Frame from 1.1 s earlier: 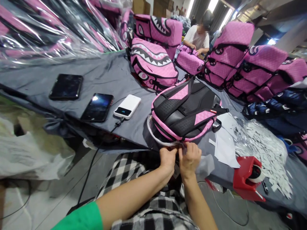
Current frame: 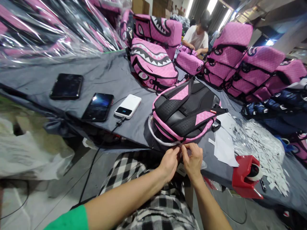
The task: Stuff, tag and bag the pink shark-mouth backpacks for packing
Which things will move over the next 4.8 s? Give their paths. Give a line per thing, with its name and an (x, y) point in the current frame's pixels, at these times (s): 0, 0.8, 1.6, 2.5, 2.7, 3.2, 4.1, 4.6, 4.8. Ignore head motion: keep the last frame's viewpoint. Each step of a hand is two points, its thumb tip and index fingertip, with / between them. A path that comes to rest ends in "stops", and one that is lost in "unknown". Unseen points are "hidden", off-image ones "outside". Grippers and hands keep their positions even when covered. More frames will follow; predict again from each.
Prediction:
pink and black shark backpack: (186, 111) (185, 111) (181, 109) (184, 110) (184, 110) (184, 111) (187, 117) (194, 133) (194, 128)
black hang tag with barcode: (181, 169) (187, 164) (187, 169) (184, 166) (184, 166) (183, 166) hidden hidden hidden
piece of clear tape: hidden hidden (261, 203) (185, 145) (185, 145) (184, 147) hidden hidden hidden
left hand: (183, 146)/(183, 147) (188, 149)/(185, 147) (188, 150)/(183, 148) (188, 149)/(186, 147) (184, 147)/(186, 146) (185, 145)/(185, 145) (179, 163)/(179, 156) (194, 90)/(189, 86) (193, 91)/(191, 87)
right hand: (184, 145)/(183, 149) (230, 159)/(231, 161) (264, 196)/(262, 206) (188, 146)/(186, 149) (188, 147)/(186, 149) (186, 148)/(183, 147) (187, 155)/(183, 155) (226, 145)/(225, 152) (208, 131)/(206, 133)

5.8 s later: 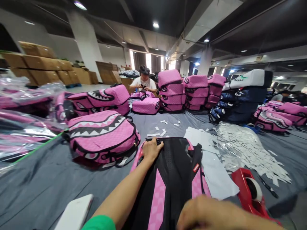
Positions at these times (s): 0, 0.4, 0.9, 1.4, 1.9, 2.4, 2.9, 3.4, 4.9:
pink and black shark backpack: (172, 182) (173, 180) (170, 184) (168, 184) (165, 187) (169, 219) (166, 203) (162, 198) (164, 193)
left hand: (162, 140)/(158, 140) (185, 143)/(188, 134) (194, 176)/(194, 178) (161, 175)/(158, 177) (154, 149)/(152, 141) (154, 165)/(151, 162) (173, 162)/(164, 151) (168, 163)/(165, 152) unknown
right hand: (184, 212)/(184, 213) (197, 133)/(198, 135) (199, 134)/(200, 135) (174, 144)/(175, 136) (173, 149)/(172, 141) (173, 160)/(172, 155) (167, 150)/(170, 146) (176, 149)/(174, 143) (151, 161)/(149, 152)

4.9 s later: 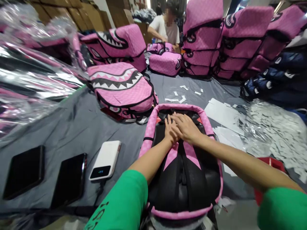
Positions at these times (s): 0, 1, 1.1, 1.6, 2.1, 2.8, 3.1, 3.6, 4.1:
pink and black shark backpack: (181, 160) (179, 156) (178, 154) (178, 158) (179, 165) (179, 153) (182, 154) (185, 171) (184, 191)
clear plastic packing bag: (257, 133) (257, 133) (257, 133) (257, 133) (257, 133) (259, 119) (262, 100) (200, 145) (197, 154)
right hand: (170, 128)/(168, 119) (187, 167)/(182, 163) (181, 197)/(177, 189) (176, 199)/(176, 194) (187, 137)/(186, 128) (279, 120)/(268, 122) (278, 98)/(262, 99) (171, 171)/(175, 169) (201, 141)/(201, 148)

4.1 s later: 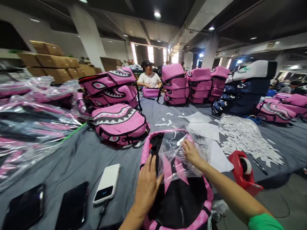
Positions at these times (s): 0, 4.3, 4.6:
pink and black shark backpack: (175, 182) hidden (174, 163)
clear plastic packing bag: (182, 157) hidden (175, 159)

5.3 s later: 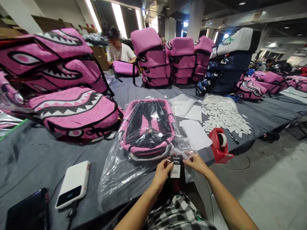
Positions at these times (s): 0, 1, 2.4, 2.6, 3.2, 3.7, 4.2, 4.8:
clear plastic packing bag: (144, 147) (144, 147) (156, 141) (153, 144) (146, 152) (151, 149) (150, 149) (149, 148)
black hang tag with barcode: (176, 168) (181, 183) hidden hidden hidden hidden hidden hidden
left hand: (176, 162)/(174, 161) (186, 170)/(183, 173) (180, 176)/(186, 171) (111, 177)/(109, 177) unknown
right hand: (184, 160)/(185, 157) (190, 189)/(186, 179) (205, 155)/(204, 154) (201, 158)/(202, 159) (207, 169)/(208, 173) (201, 160)/(202, 164) (197, 156)/(200, 161) (200, 158)/(204, 160)

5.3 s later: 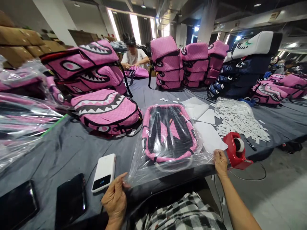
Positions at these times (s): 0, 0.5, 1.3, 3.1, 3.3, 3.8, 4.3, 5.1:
piece of clear tape: hidden hidden hidden (249, 157) (247, 157) (240, 167) (177, 154) hidden
left hand: (121, 177)/(125, 174) (173, 168)/(167, 162) (169, 158)/(167, 164) (171, 161)/(167, 165) (171, 160)/(167, 164) (170, 160)/(167, 164) (169, 158)/(168, 163) (158, 164)/(157, 164)
right hand: (215, 150)/(214, 153) (216, 150)/(214, 152) (215, 148)/(213, 153) (252, 154)/(252, 162) (245, 152)/(247, 160) (240, 164)/(240, 174) (183, 160)/(190, 154) (188, 168)/(180, 160)

